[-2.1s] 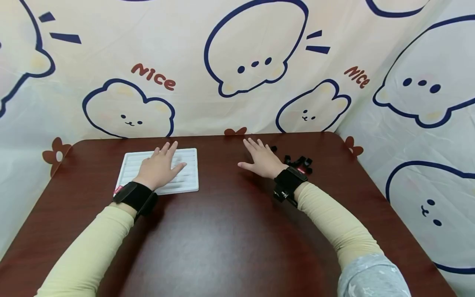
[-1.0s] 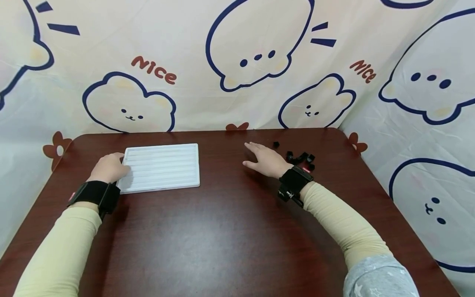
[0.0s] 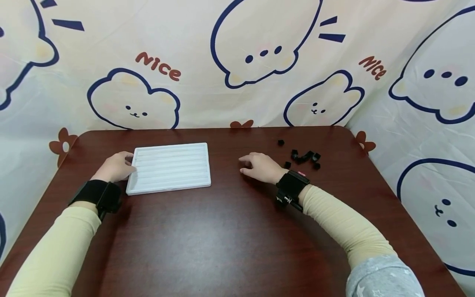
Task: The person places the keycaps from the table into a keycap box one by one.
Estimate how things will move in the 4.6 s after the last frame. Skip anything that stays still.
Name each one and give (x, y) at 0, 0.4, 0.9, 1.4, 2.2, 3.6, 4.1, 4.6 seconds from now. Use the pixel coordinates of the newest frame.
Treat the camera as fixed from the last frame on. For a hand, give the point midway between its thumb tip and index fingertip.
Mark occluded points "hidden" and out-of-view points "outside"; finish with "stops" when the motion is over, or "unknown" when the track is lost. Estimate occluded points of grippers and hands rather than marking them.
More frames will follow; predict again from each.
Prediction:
white ridged keycap tray: (170, 168) (176, 171) (181, 174) (186, 176) (205, 184) (226, 197) stops
left hand: (140, 163) (146, 166) (151, 169) (157, 172) (175, 179) (196, 193) stops
right hand: (247, 165) (241, 166) (228, 169) (231, 172) (250, 180) (273, 193) stops

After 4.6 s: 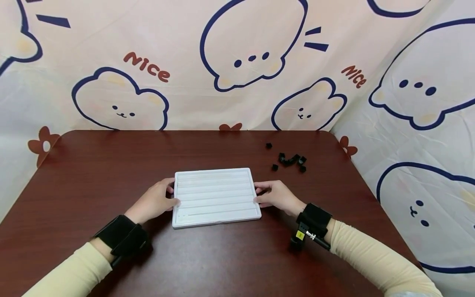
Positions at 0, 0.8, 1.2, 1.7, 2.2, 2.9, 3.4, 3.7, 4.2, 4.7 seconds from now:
black keycap: (281, 159) (281, 159) (281, 159) (281, 159) (281, 159) (280, 159) (280, 159) (278, 159) (277, 156) (270, 157)
right hand: (262, 193) (261, 190) (263, 189) (279, 162) (288, 156) (288, 158) (287, 159) (286, 160) (284, 158) (276, 159)

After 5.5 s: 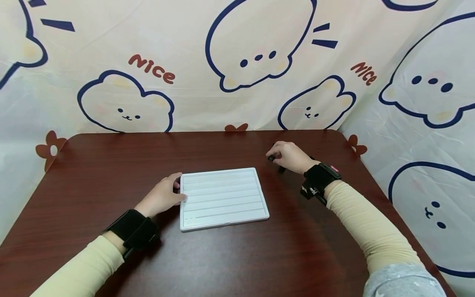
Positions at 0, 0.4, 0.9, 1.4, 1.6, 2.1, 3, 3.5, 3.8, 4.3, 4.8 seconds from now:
black keycap: (271, 158) (265, 159) (249, 159) (227, 168) (222, 172) (208, 178) (195, 183) (189, 183) (186, 184) stops
right hand: (278, 159) (272, 160) (256, 161) (236, 170) (231, 175) (215, 181) (203, 184) (198, 184) (195, 185) stops

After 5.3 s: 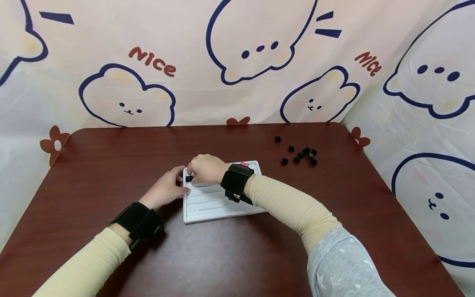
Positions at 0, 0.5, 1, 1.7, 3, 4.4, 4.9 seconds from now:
right hand: (199, 179) (211, 172) (232, 172) (278, 161) (293, 163) (285, 163) (282, 163)

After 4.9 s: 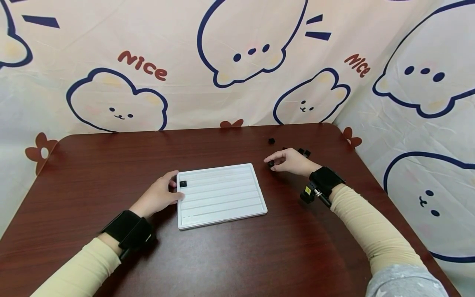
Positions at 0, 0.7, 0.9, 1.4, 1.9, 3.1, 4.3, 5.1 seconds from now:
black keycap: (271, 164) (269, 166) (267, 164) (264, 166) (259, 165) (231, 174) (209, 178) (195, 179)
right hand: (276, 165) (275, 168) (274, 165) (269, 168) (265, 167) (239, 177) (215, 180) (201, 182)

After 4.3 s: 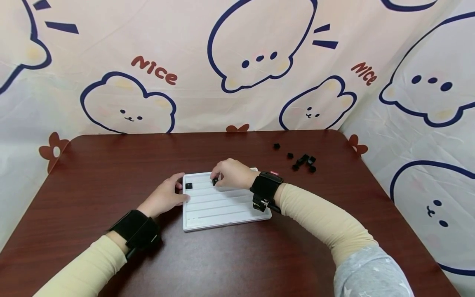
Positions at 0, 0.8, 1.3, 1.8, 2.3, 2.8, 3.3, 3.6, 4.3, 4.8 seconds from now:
black keycap: (215, 181) (201, 181) (197, 183) stops
right hand: (221, 183) (207, 185) (203, 185) (201, 186) (202, 185) (202, 185) (202, 185) (201, 185) (207, 182) (233, 174)

